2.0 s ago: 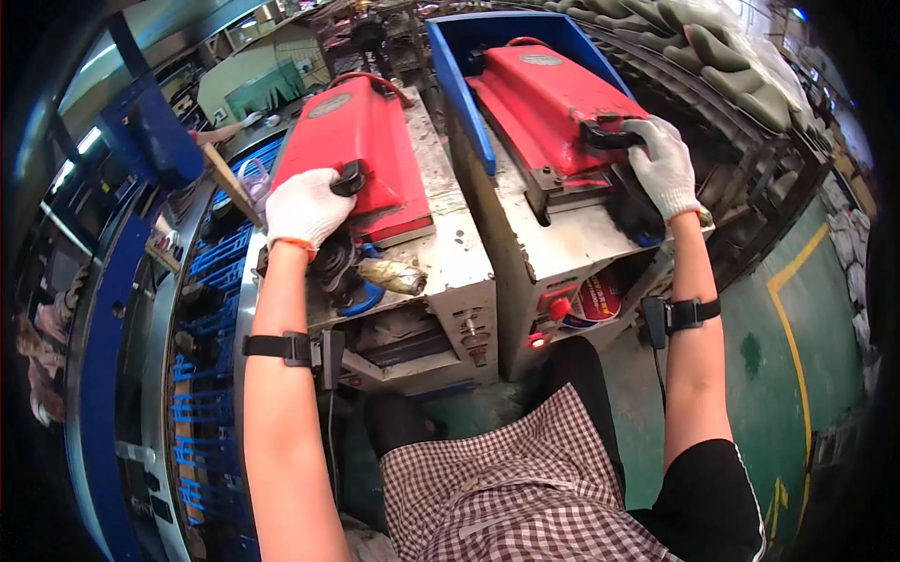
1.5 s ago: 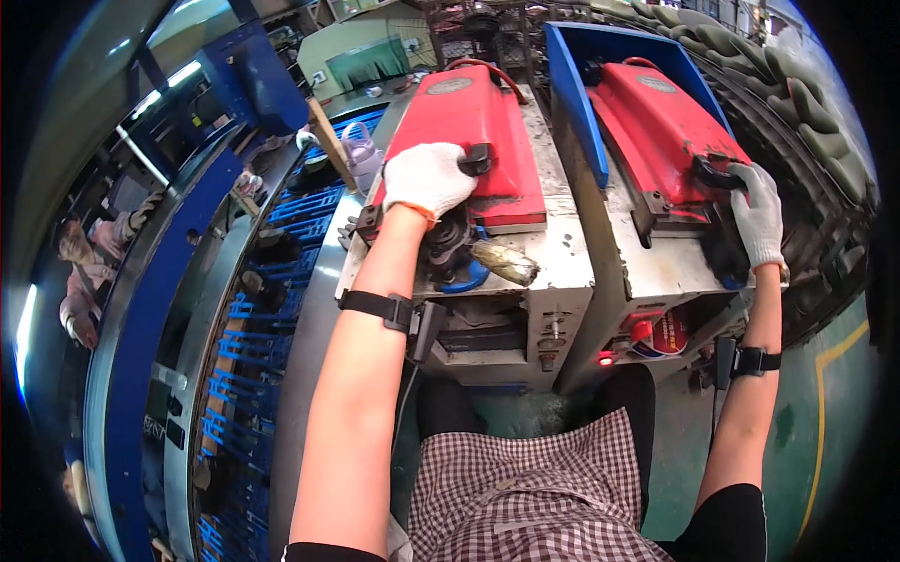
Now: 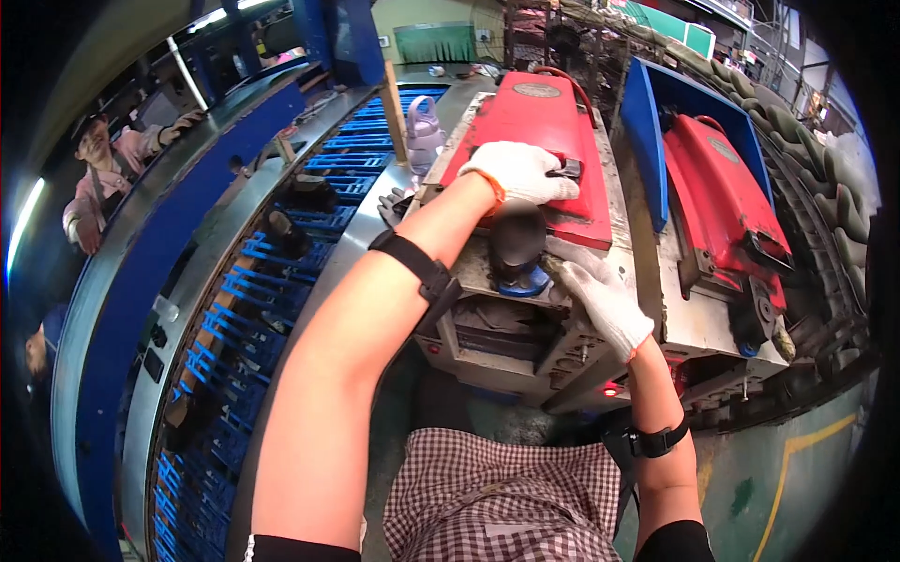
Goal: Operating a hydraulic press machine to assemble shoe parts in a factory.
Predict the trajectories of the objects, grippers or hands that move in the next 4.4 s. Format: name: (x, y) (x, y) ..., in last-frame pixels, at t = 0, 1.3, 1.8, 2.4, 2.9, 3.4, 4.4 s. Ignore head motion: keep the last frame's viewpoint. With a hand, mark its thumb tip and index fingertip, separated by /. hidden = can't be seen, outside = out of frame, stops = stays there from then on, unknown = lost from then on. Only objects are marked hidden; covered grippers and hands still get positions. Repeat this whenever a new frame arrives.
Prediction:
red press lid with black handle: (534, 148) (594, 84) (565, 67) stops
cam latch with tape-wrapped handle: (541, 260) (478, 268) stops
black shoe on a last: hidden (528, 154) (532, 150) (312, 240) (261, 253) (284, 238) (284, 238)
black shoe on a last: (190, 414) (190, 414) (190, 414) (190, 414) (190, 414) (182, 412) (268, 317)
left hand: (579, 191)/(551, 181) (554, 54)/(550, 17) (428, 157)/(402, 113) (294, 236)/(313, 222) (278, 255)/(248, 260) (173, 357)/(171, 395) (222, 342)/(261, 304)
right hand: (567, 267)/(555, 249) (550, 198)/(549, 162) (528, 140)/(525, 125) (515, 262)/(519, 124) (638, 196)/(644, 157) (614, 224)/(602, 208) (469, 259)/(454, 200)

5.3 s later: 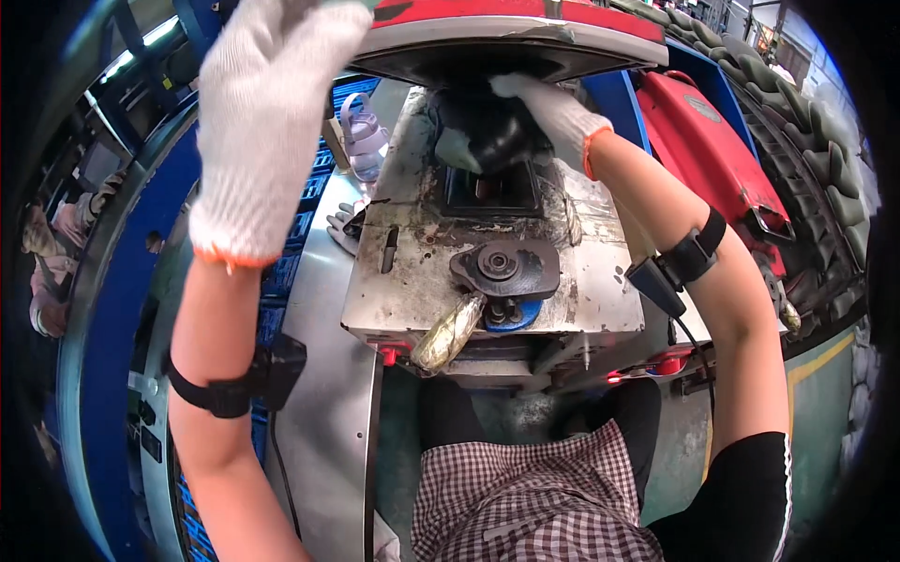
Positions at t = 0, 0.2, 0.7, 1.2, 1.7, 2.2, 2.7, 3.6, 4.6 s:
red press lid with black handle: (506, 31) (506, 31) (497, 30) (489, 93) (490, 134) stops
cam latch with tape-wrapped handle: (471, 309) (471, 309) (471, 309) (471, 309) (471, 309) (543, 297) stops
black shoe on a last: (485, 129) (512, 134) (488, 122) hidden hidden hidden hidden hidden hidden
left hand: outside outside outside (522, 52)/(491, 50) (546, 204)/(494, 213) (533, 201)/(489, 207) (533, 199)/(494, 205) (516, 195)/(472, 197) (528, 213)/(494, 209)
right hand: (496, 81)/(494, 94) (540, 87)/(534, 99) (445, 172)/(468, 131) (499, 227)/(502, 194) (436, 380)/(400, 375) (609, 301)/(556, 307) (593, 529)/(602, 491) (754, 257)/(761, 238) (807, 119)/(796, 128)

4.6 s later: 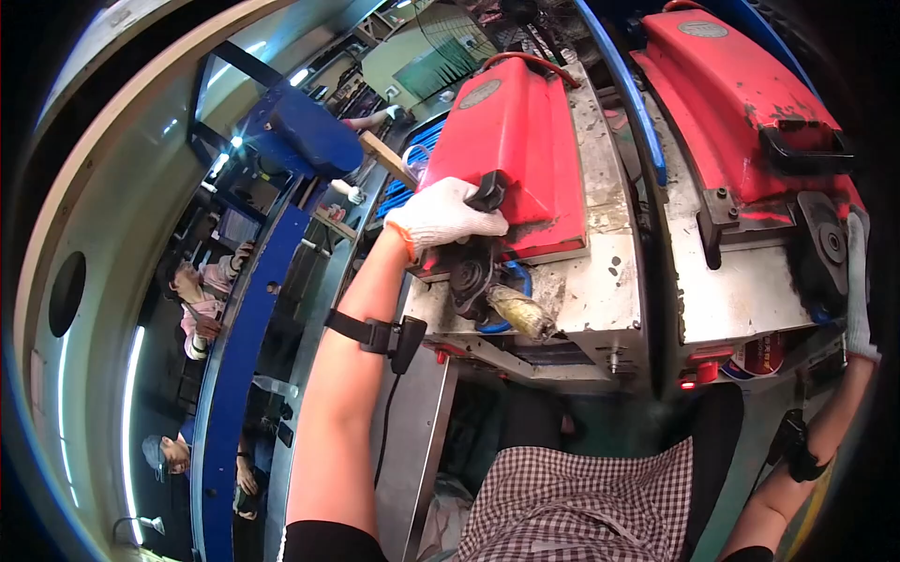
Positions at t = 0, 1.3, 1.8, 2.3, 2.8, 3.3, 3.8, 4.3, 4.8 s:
left hand: (516, 222)/(495, 225) (503, 223)/(503, 213) (513, 221)/(508, 211) (517, 227)/(512, 206) (519, 220)/(515, 195) stops
right hand: outside (855, 217)/(857, 209) (857, 212)/(859, 205) (860, 202)/(862, 192) unknown

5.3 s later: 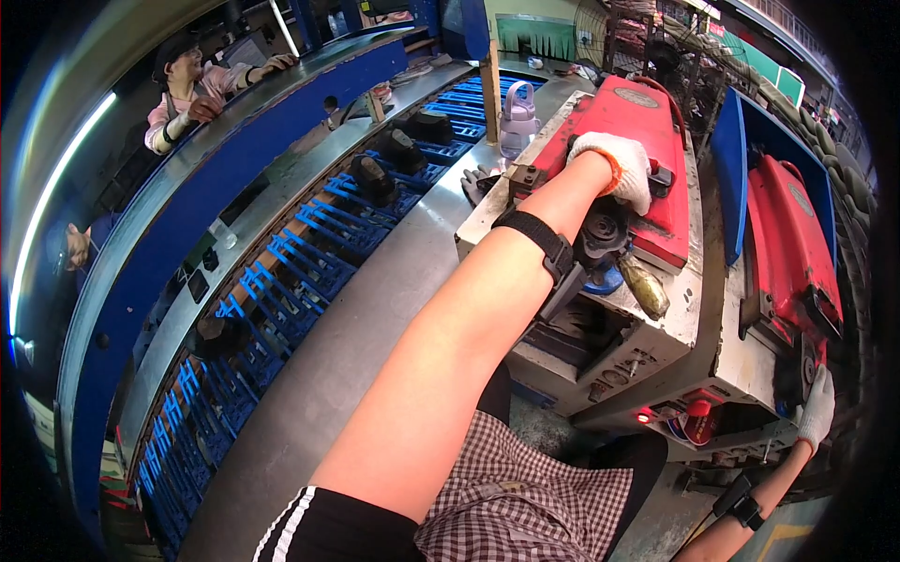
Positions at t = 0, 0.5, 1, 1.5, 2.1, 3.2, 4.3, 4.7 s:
red press lid with black handle: (790, 246) (790, 246) (790, 246) (790, 246) (787, 233) (807, 167) stops
black shoe on a last: hidden hidden hidden hidden hidden (798, 270) (652, 244) (351, 211)
left hand: (637, 210)/(631, 189) (637, 212)/(631, 190) (636, 211)/(631, 188) (673, 186)/(658, 159) (792, 337)/(802, 313) (819, 240)/(841, 178) (621, 361)/(641, 293) (368, 211)/(376, 214)
right hand: (824, 367)/(823, 370) (824, 367)/(823, 371) (824, 367)/(822, 370) (819, 365)/(818, 367) (762, 426)/(793, 390) (808, 304)/(822, 278) (770, 351)/(741, 321) (569, 343)/(582, 281)

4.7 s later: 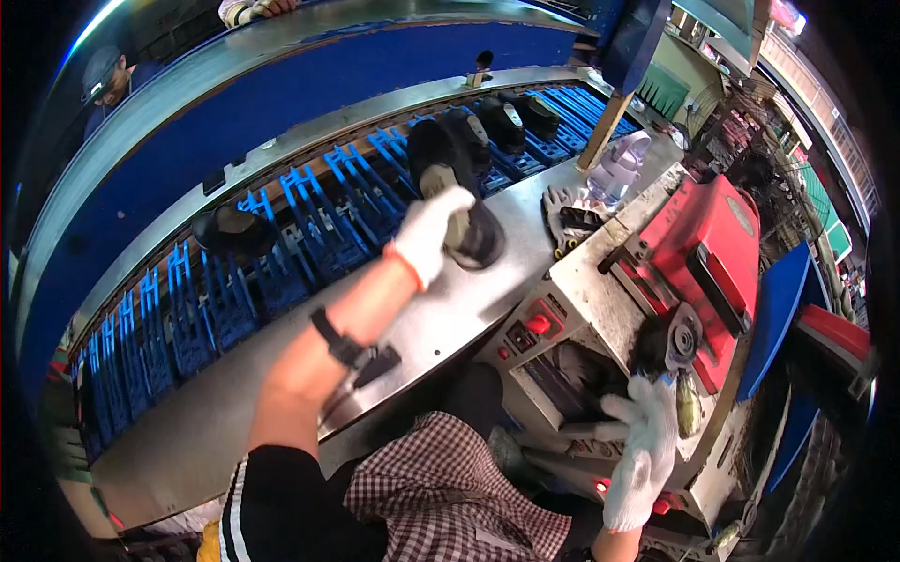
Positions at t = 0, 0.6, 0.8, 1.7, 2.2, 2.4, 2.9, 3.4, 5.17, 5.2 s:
red press lid with black handle: (832, 351) (832, 351) (832, 351) (832, 351) (832, 351) (832, 351) (837, 389) (852, 398) (786, 406) (786, 406)
black shoe on a last: (454, 190) (429, 148) (456, 146) stops
black shoe on a last: (235, 230) (235, 230) (235, 230) (301, 274) (741, 471) (770, 481) (775, 411) (780, 428) hidden hidden
left hand: (468, 196)/(469, 199) (438, 167)/(403, 158) (354, 176)/(317, 168) (273, 267)/(294, 262) (629, 489)/(642, 390) (777, 476)/(793, 352) unknown
right hand: (649, 455)/(653, 383) (584, 443)/(588, 407) (592, 442)/(587, 420) (552, 426)/(544, 400) (677, 518)/(715, 447) (781, 511)/(782, 456) (769, 411)/(784, 403) (760, 466)/(777, 444) (775, 467)/(778, 461) (776, 471)/(778, 466)

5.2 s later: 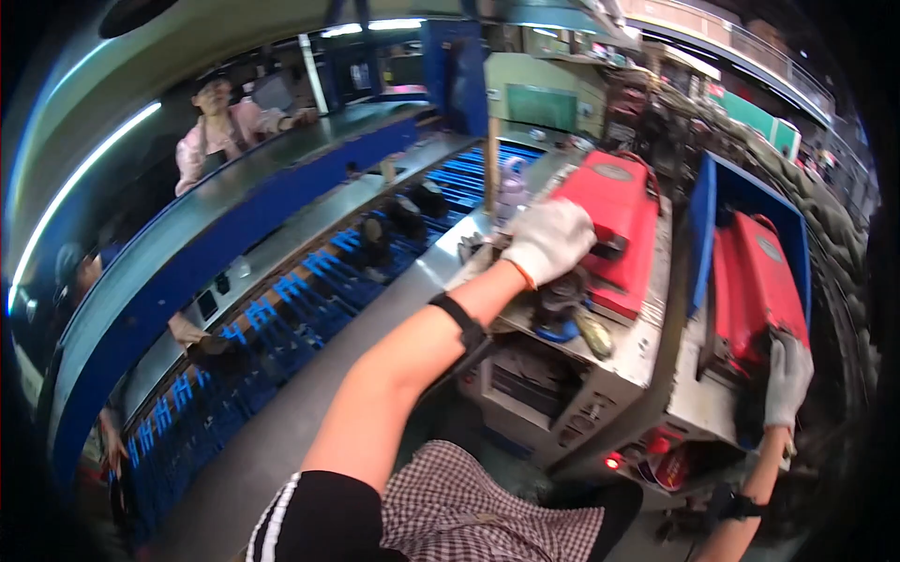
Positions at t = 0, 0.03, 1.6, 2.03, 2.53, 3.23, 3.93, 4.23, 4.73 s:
left hand: (600, 239)/(590, 228) (604, 250)/(590, 237) (600, 255)/(597, 247) (599, 252)/(595, 245) (602, 251)/(591, 243) (594, 252)/(586, 240) stops

